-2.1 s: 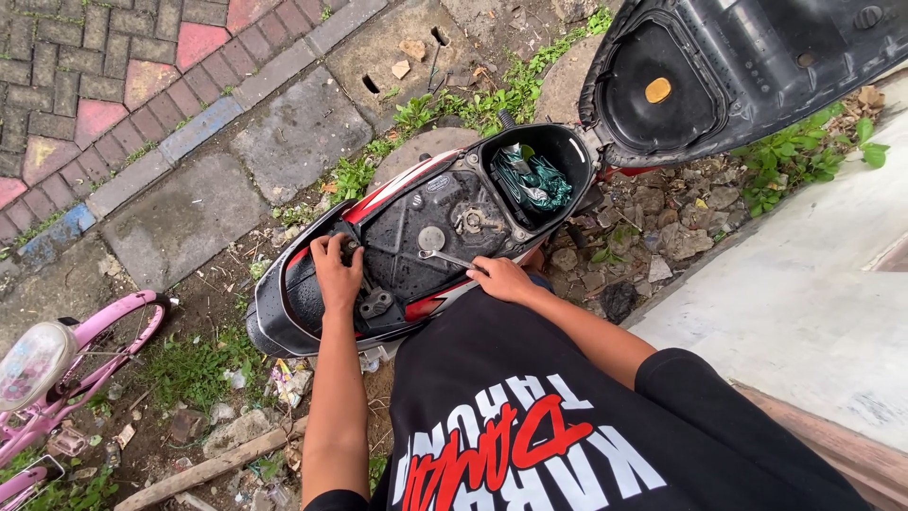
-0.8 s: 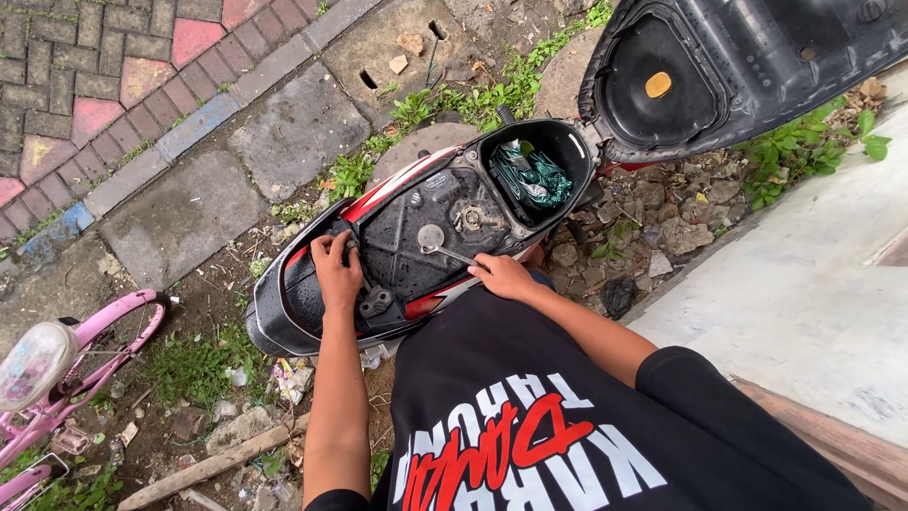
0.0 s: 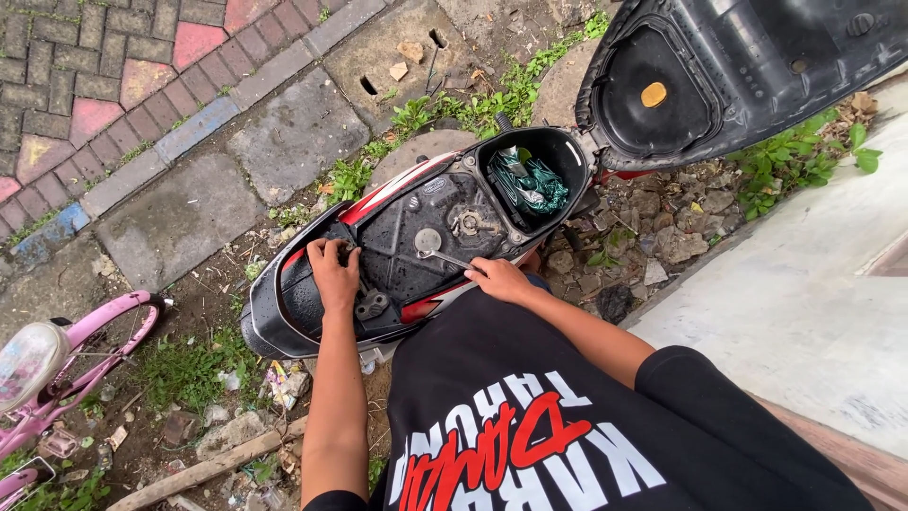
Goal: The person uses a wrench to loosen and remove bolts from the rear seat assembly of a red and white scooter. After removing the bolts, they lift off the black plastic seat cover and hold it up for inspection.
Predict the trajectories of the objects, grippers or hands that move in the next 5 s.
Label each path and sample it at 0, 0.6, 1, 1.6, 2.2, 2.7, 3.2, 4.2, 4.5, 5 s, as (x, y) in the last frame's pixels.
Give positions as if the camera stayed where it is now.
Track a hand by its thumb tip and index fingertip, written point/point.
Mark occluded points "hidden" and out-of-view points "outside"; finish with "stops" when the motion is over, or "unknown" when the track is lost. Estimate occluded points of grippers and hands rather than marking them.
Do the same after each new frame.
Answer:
silver ring wrench: (453, 261) (649, 176) (811, 105) (808, 94) (809, 92) (806, 104) (811, 96) (798, 108) (798, 106) (621, 179)
right hand: (469, 273)/(474, 276) (817, 100)/(865, 133) (802, 100)/(806, 127) (800, 91)/(802, 121) (801, 90)/(803, 119) (799, 97)/(803, 126) (804, 93)/(804, 121) (800, 97)/(802, 129) (795, 100)/(799, 123) (597, 182)/(598, 186)

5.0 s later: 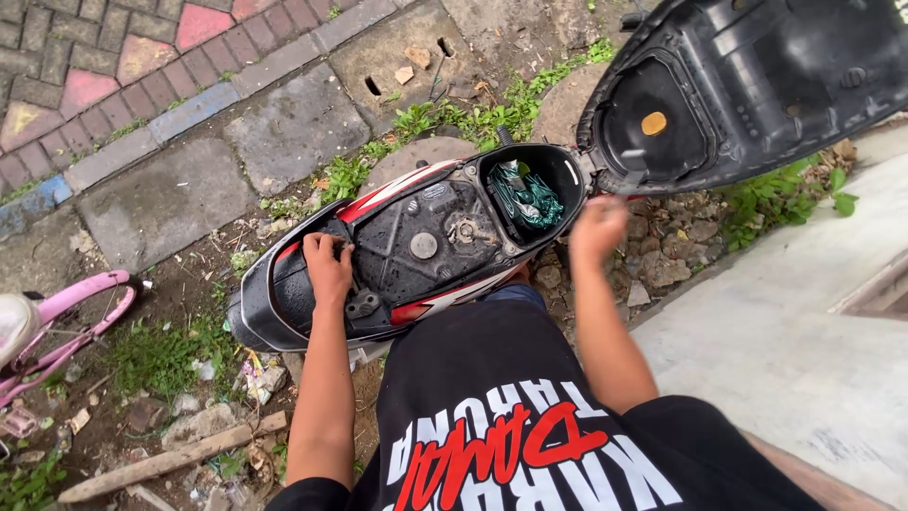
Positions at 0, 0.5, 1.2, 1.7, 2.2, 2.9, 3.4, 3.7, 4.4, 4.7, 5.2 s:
silver ring wrench: (619, 199) (420, 258) (484, 245) (498, 244) (508, 250) (379, 266) (374, 274) (367, 283) (367, 279) (363, 287) (353, 295)
left hand: (349, 244)/(339, 243) (330, 235)/(324, 233) (414, 249)/(414, 244) (453, 231)/(450, 227) (438, 220)/(438, 214) (293, 268)/(259, 272) (287, 266)/(259, 272) stops
right hand: (596, 200)/(596, 204) (428, 269)/(427, 261) (485, 260)/(485, 257) (497, 262)/(495, 257) (507, 266)/(505, 261) (393, 274)/(398, 280) (379, 275)/(378, 292) (373, 281)/(375, 300) (369, 278)/(376, 304) (365, 285)/(366, 310) (355, 292)/(351, 318)

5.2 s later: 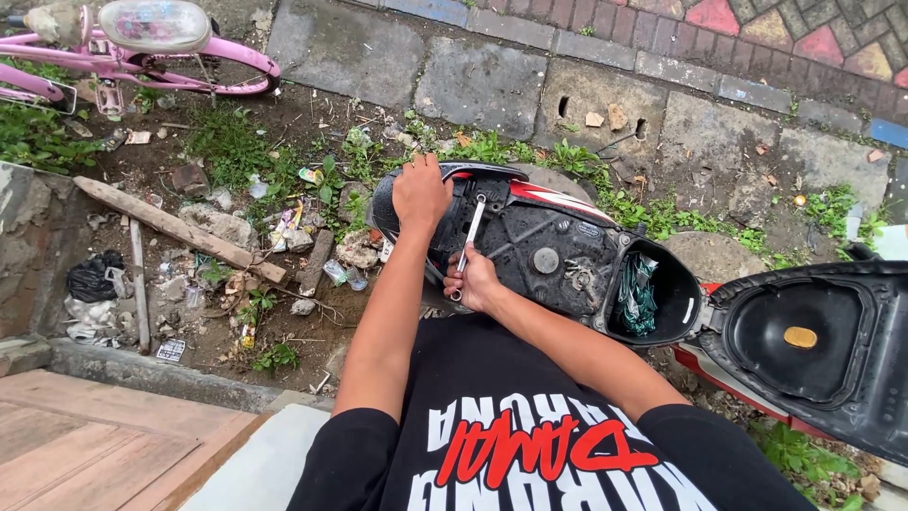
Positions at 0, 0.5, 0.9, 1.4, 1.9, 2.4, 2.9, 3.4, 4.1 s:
silver ring wrench: (468, 244) (477, 244) (484, 246) (488, 245) (491, 246) (496, 248) (520, 238) (509, 233) (552, 290)
right hand: (470, 243)/(450, 259) (481, 247)/(466, 268) (487, 246)/(477, 271) (491, 245)/(483, 273) (480, 258)/(488, 272) (482, 274)/(491, 275) (516, 269)/(527, 271) (526, 247)/(528, 262) (565, 305)/(565, 330)

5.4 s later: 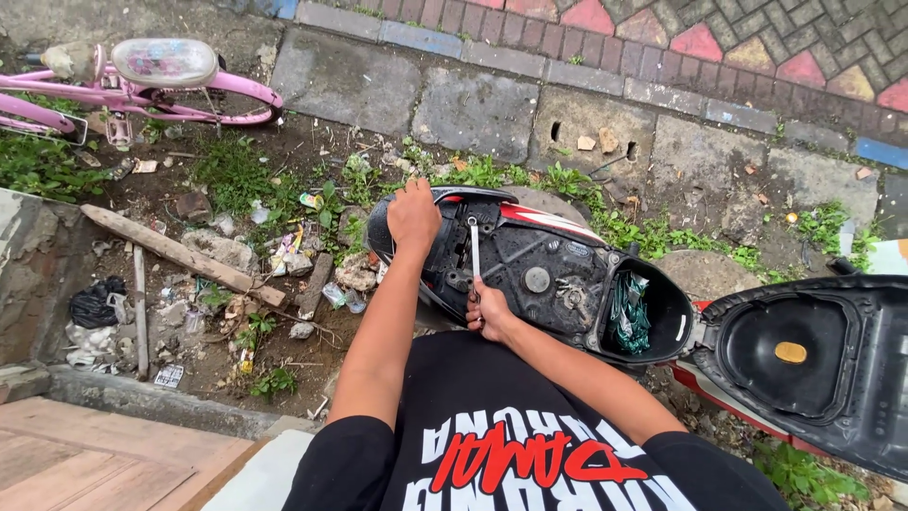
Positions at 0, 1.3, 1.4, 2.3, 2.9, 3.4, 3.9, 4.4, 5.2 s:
silver ring wrench: (475, 264) (513, 245) (514, 246) (512, 247) (511, 246) (509, 242) (490, 263) (478, 268) (464, 267)
right hand: (478, 275)/(473, 297) (544, 251)/(546, 257) (542, 254)/(541, 256) (532, 254)/(533, 269) (531, 256)/(535, 271) (523, 268)/(514, 273) (498, 300)/(502, 300) (468, 316)/(481, 300) (448, 313)/(449, 299)

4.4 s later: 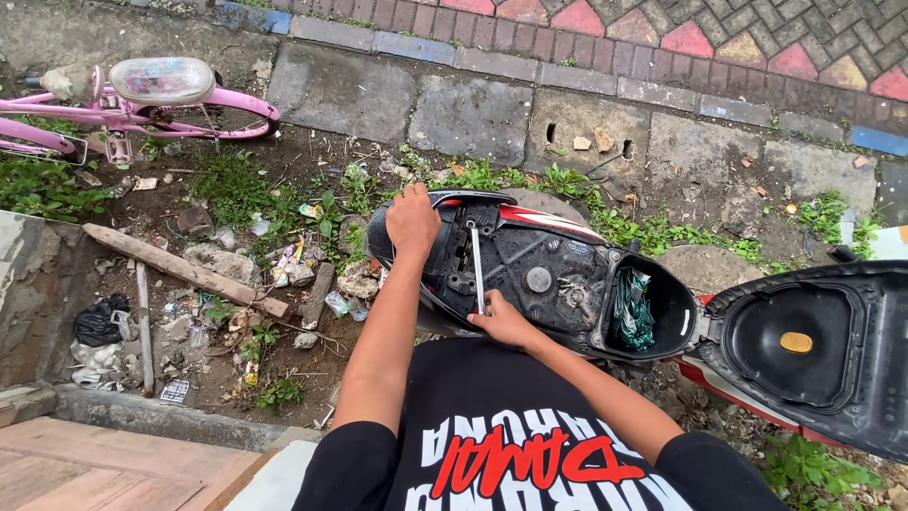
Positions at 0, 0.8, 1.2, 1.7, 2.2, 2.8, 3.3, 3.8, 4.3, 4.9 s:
silver ring wrench: (478, 270) (464, 269) (463, 269) (462, 271) (457, 269) (450, 267) (454, 270) (499, 268) (523, 228) (501, 192)
right hand: (470, 318)/(483, 302) (450, 316)/(451, 302) (455, 319)/(447, 301) (456, 321)/(453, 307) (446, 316)/(442, 308) (431, 313)/(433, 307) (440, 318)/(441, 324) (526, 314)/(531, 317) (575, 227)/(582, 234) (523, 141)/(531, 146)

